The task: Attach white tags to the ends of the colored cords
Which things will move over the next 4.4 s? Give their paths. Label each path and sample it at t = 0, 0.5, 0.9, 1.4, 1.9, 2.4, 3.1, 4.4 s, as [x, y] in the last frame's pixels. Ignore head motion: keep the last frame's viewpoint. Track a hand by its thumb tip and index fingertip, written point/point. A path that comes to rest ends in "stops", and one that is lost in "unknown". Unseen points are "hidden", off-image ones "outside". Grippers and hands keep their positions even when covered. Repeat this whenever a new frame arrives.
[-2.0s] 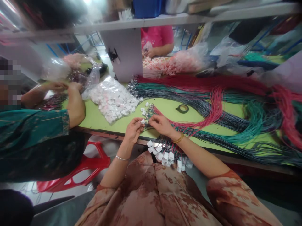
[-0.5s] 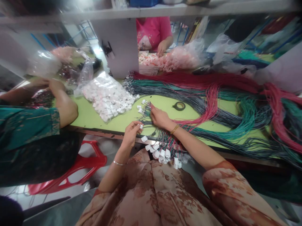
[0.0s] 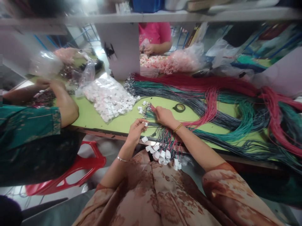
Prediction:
small white plastic connector tag: [146, 124] [144, 120] [146, 120] [148, 122] [146, 120] [146, 120] [147, 121] [172, 149]
left hand: [146, 123]/[146, 122] [144, 118]/[143, 118] [147, 118]/[145, 119] [149, 120]/[147, 120] [146, 119]/[144, 119] [146, 119]/[145, 118] [147, 120]/[146, 119] [178, 153]/[181, 147]
right hand: [156, 113]/[156, 112] [150, 118]/[151, 119] [152, 122]/[152, 123] [152, 123]/[153, 125] [160, 108]/[159, 109] [148, 108]/[148, 110] [151, 120]/[154, 123] [152, 125]/[150, 124]

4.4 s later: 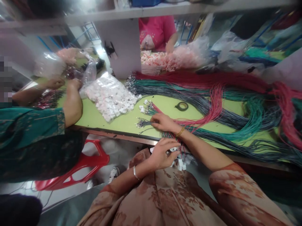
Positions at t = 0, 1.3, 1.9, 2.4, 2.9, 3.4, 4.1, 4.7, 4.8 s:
small white plastic connector tag: hidden [131, 117] [142, 119] [144, 121] [144, 125] [144, 123] [145, 120] stops
left hand: [180, 153]/[183, 148] [131, 116]/[129, 115] [142, 119]/[141, 117] [145, 121]/[144, 118] [146, 125]/[146, 123] [145, 122]/[145, 120] [145, 119]/[143, 118] [148, 120]/[145, 119] [147, 120]/[144, 119]
right hand: [153, 124]/[152, 123] [154, 120]/[156, 121] [149, 122]/[150, 122] [148, 123]/[150, 125] [151, 119]/[152, 122] [155, 111]/[156, 113] [152, 119]/[154, 121] [151, 123]/[154, 125] [152, 123]/[153, 126]

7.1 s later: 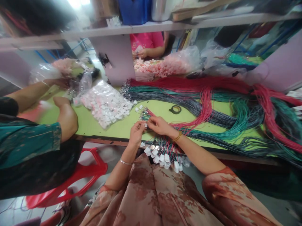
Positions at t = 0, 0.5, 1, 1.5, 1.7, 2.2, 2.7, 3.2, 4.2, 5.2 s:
small white plastic connector tag: [145, 125] [152, 134] hidden hidden hidden hidden hidden hidden hidden hidden
small white plastic connector tag: hidden hidden hidden hidden hidden [135, 122] [138, 125] [140, 125] stops
left hand: [146, 124]/[145, 123] [154, 136]/[157, 133] [151, 126]/[154, 122] [136, 115]/[138, 113] [134, 115]/[135, 114] [133, 121]/[133, 120] [137, 123]/[138, 122] [140, 123]/[140, 121] [143, 123]/[143, 122] [142, 124]/[142, 124]
right hand: [149, 125]/[151, 127] [150, 121]/[152, 124] [148, 128]/[148, 128] [148, 128]/[148, 128] [150, 125]/[150, 127] [141, 124]/[143, 126] [144, 126]/[146, 129] [144, 127]/[145, 129] [153, 118]/[154, 118] [146, 121]/[148, 124]

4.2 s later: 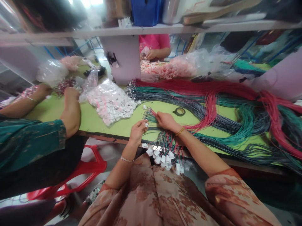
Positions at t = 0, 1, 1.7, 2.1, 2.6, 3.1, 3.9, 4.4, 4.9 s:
small white plastic connector tag: [146, 125] [146, 125] [147, 126] [148, 125] [147, 126] [147, 125] [146, 123] [147, 125] [172, 147]
left hand: [147, 122]/[147, 122] [146, 123]/[145, 123] [148, 124]/[146, 124] [148, 123]/[146, 124] [147, 124]/[146, 124] [146, 123]/[146, 124] [146, 121]/[145, 122] [147, 123]/[146, 124] [174, 153]/[177, 150]
right hand: [157, 118]/[157, 118] [150, 120]/[152, 124] [153, 127]/[157, 131] [152, 128]/[154, 131] [155, 113]/[157, 115] [154, 112]/[154, 114] [153, 123]/[154, 125] [151, 126]/[152, 128] [150, 128]/[150, 129]

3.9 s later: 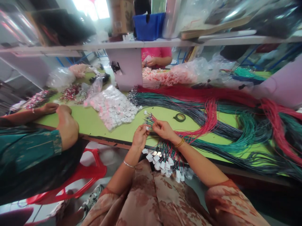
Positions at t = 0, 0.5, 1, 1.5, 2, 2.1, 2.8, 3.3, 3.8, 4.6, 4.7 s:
small white plastic connector tag: [147, 128] [148, 130] [171, 153] hidden hidden hidden hidden hidden hidden hidden hidden
small white plastic connector tag: hidden hidden hidden hidden [128, 122] [129, 123] [143, 131] [144, 132] [143, 131] [146, 131] [147, 130]
left hand: [147, 126]/[146, 127] [148, 128]/[147, 129] [174, 158]/[176, 156] [132, 125]/[133, 121] [129, 125]/[129, 122] [131, 125]/[130, 122] [143, 130]/[143, 129] [145, 130]/[144, 130] [144, 130]/[143, 129] [146, 130]/[146, 129] [146, 129]/[145, 128]
right hand: [153, 128]/[154, 130] [152, 131]/[153, 133] [150, 133]/[150, 135] [147, 140]/[148, 140] [148, 133]/[149, 134] [148, 131]/[148, 132] [148, 133]/[150, 135] [147, 133]/[148, 135] [155, 126]/[156, 126] [152, 120]/[154, 122] [150, 121]/[151, 122]

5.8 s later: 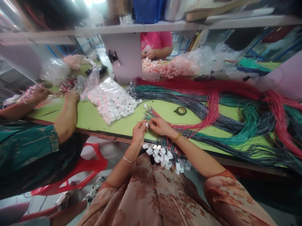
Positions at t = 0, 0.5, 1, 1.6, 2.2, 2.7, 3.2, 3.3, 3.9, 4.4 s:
left hand: [146, 123]/[146, 122] [151, 123]/[150, 123] [148, 126]/[150, 125] [149, 123]/[149, 121] [150, 126]/[150, 124] [148, 124]/[148, 123] [150, 124]/[150, 124] [150, 124]/[149, 123] [180, 165]/[183, 155] [130, 114]/[131, 112]
right hand: [150, 125]/[152, 127] [128, 162]/[121, 161] [137, 144]/[132, 142] [162, 114]/[161, 115] [154, 108]/[154, 110] [156, 126]/[156, 127] [154, 126]/[154, 128] [154, 127]/[154, 128] [146, 136]/[146, 135] [146, 127]/[147, 129]

